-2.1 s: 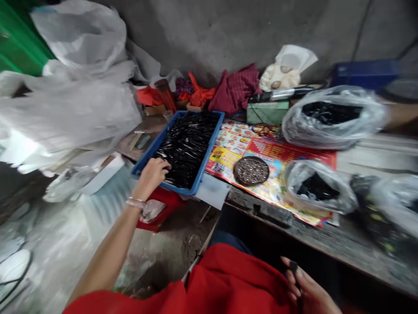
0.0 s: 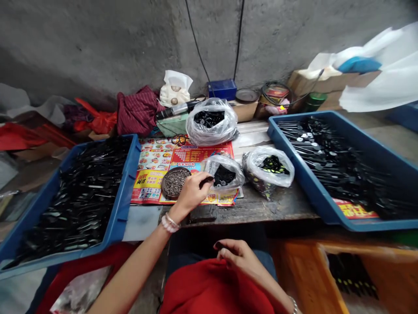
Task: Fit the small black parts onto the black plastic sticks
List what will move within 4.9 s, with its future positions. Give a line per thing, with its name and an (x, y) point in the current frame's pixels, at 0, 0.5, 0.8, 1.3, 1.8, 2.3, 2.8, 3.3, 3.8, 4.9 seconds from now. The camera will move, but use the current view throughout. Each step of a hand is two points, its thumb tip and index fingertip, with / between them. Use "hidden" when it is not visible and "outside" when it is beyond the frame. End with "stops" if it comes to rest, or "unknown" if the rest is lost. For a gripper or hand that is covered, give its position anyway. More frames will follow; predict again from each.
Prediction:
black plastic stick: (219, 248) (233, 194) (236, 195) (241, 195) (265, 183) (274, 191) (272, 208) (248, 223) (237, 229) (235, 231)
black plastic stick: (206, 181) (205, 166) (207, 164) (205, 167) hidden hidden hidden (219, 181) (229, 218) (198, 195)
left hand: (212, 182)/(215, 183) (211, 172)/(212, 168) (211, 170)/(215, 170) (206, 172)/(207, 166) (238, 173)/(244, 170) (248, 176)/(257, 174) (223, 179)/(227, 175) (222, 184)/(230, 185) (229, 221)/(240, 225) (202, 198)/(205, 195)
right hand: (218, 250)/(213, 252) (237, 198)/(227, 193) (239, 195)/(230, 191) (245, 195)/(238, 193) (268, 186)/(259, 179) (279, 193)/(271, 187) (274, 209)/(265, 203) (250, 224)/(238, 221) (239, 230)/(229, 227) (234, 226)/(227, 233)

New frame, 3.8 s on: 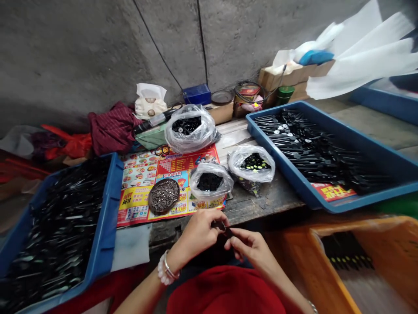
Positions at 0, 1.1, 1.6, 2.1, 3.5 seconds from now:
black plastic stick: (229, 235) (227, 237) (225, 234) (232, 247) (226, 245)
black plastic stick: (219, 225) (185, 207) (216, 235) (224, 243) (224, 243)
left hand: (219, 229)/(231, 231) (189, 210)/(192, 205) (221, 245)/(224, 249) (225, 252)/(229, 257) (220, 245)/(226, 244)
right hand: (230, 237)/(221, 234) (225, 233)/(221, 240) (224, 233)/(218, 232) (227, 237)/(219, 235) (225, 241)/(225, 265)

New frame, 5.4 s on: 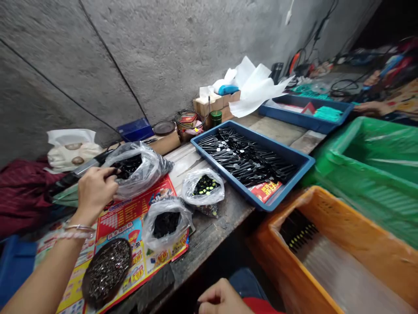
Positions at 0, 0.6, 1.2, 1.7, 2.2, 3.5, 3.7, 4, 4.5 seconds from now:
black plastic stick: hidden outside outside outside outside (187, 303) (187, 295) (188, 298) (184, 304)
black plastic stick: hidden outside outside outside outside (183, 300) (184, 292) (186, 295) (182, 302)
small black plastic part: (114, 175) (176, 301) outside outside outside (185, 301) (185, 292) (186, 295) (182, 300)
left hand: (118, 175)/(122, 173) (177, 302)/(176, 293) outside outside outside (113, 289)/(118, 283) (154, 305)/(158, 305) (178, 307)/(176, 301) (178, 307)/(174, 306)

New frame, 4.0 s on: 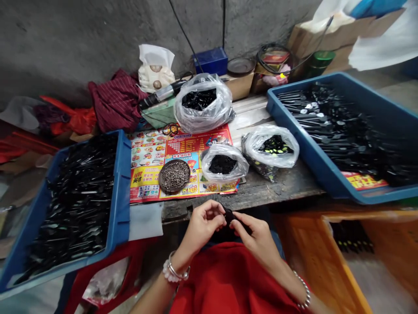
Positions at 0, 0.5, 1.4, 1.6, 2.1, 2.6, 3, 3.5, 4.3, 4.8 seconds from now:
black plastic stick: (231, 218) (229, 219) (227, 222) (227, 223) (225, 220) (216, 216) (220, 214) (230, 195) (248, 163) (232, 177)
black plastic stick: (229, 215) (227, 218) (225, 218) (224, 220) (224, 217) (217, 215) (220, 212) hidden hidden (232, 176)
small black plastic part: (229, 215) (227, 217) (227, 220) (226, 221) (225, 217) (217, 214) (220, 212) hidden hidden (232, 177)
left hand: (227, 218)/(224, 215) (224, 219)/(221, 217) (226, 220)/(222, 207) (227, 223)/(224, 211) (225, 216)/(225, 215) (216, 214)/(217, 209) (220, 210)/(223, 209) (252, 135)/(256, 137) (256, 158)/(255, 155) (236, 184)/(231, 175)
right hand: (234, 222)/(227, 218) (233, 226)/(225, 219) (229, 224)/(225, 235) (229, 227)/(227, 240) (231, 224)/(223, 227) (252, 142)/(244, 139) (261, 145)/(253, 143) (275, 169)/(264, 161) (265, 144)/(258, 141) (257, 165)/(254, 165)

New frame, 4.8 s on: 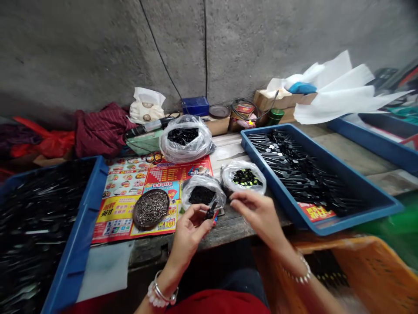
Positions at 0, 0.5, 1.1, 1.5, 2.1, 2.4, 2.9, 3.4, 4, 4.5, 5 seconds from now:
black plastic stick: (210, 213) (207, 223) (210, 229) (219, 235) (219, 237) (214, 232) (201, 228) (203, 229) (206, 230) (207, 234) (211, 233)
black plastic stick: (210, 211) (208, 221) (211, 227) (220, 233) (220, 234) (215, 230) (203, 226) (204, 227) (207, 228) (208, 231) (212, 231)
small black plastic part: (210, 212) (208, 222) (210, 228) hidden hidden hidden hidden hidden hidden hidden hidden
black cap with yellow-green dot: (230, 200) (224, 220) (217, 248) (220, 245) (217, 244) (214, 236) (202, 231) (203, 234) (205, 236) (207, 234) (212, 235)
left hand: (213, 220)/(209, 210) (210, 231)/(206, 221) (211, 237)/(210, 228) (216, 244)/(217, 235) (217, 245)/(218, 238) (213, 239)/(214, 232) (200, 234)/(201, 227) (202, 236)/(202, 227) (204, 237)/(204, 230) (207, 238)/(207, 231) (210, 240)/(209, 233)
right hand: (232, 201)/(229, 201) (194, 270)/(194, 268) (217, 252)/(211, 242) (222, 242)/(221, 230) (221, 243)/(219, 235) (216, 234)/(214, 234) (204, 227)/(207, 224) (206, 228)/(205, 233) (207, 233)/(209, 229) (211, 227)/(212, 222) (214, 229)/(213, 225)

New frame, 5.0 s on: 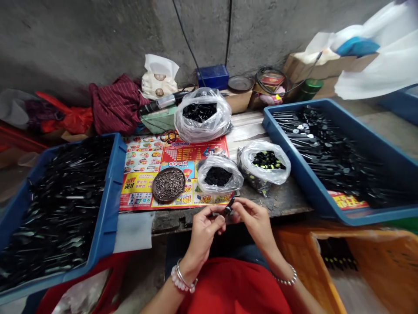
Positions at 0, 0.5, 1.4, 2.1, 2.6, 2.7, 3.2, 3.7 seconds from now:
black plastic stick: (227, 210) (229, 213) (230, 214) (235, 217) (233, 221) (233, 222) (238, 234) (239, 226)
black plastic stick: (229, 208) (230, 211) (232, 211) (236, 216) (234, 220) (235, 221) (239, 232) (240, 224)
black cap with yellow-green dot: (229, 212) (230, 212) (231, 212) (242, 212) (238, 218) (238, 218) (242, 224) (242, 218)
left hand: (227, 216)/(225, 210) (231, 219)/(228, 212) (232, 219)/(231, 213) (227, 228)/(228, 221) (222, 234)/(224, 227) (222, 235)/(223, 228) (237, 246)/(223, 230) (239, 240)/(226, 229)
right hand: (231, 207)/(229, 203) (232, 214)/(234, 221) (233, 210)/(233, 226) (234, 220)/(234, 212) (229, 230)/(226, 226) (230, 230)/(226, 227) (239, 230)/(232, 222) (240, 223)/(233, 218)

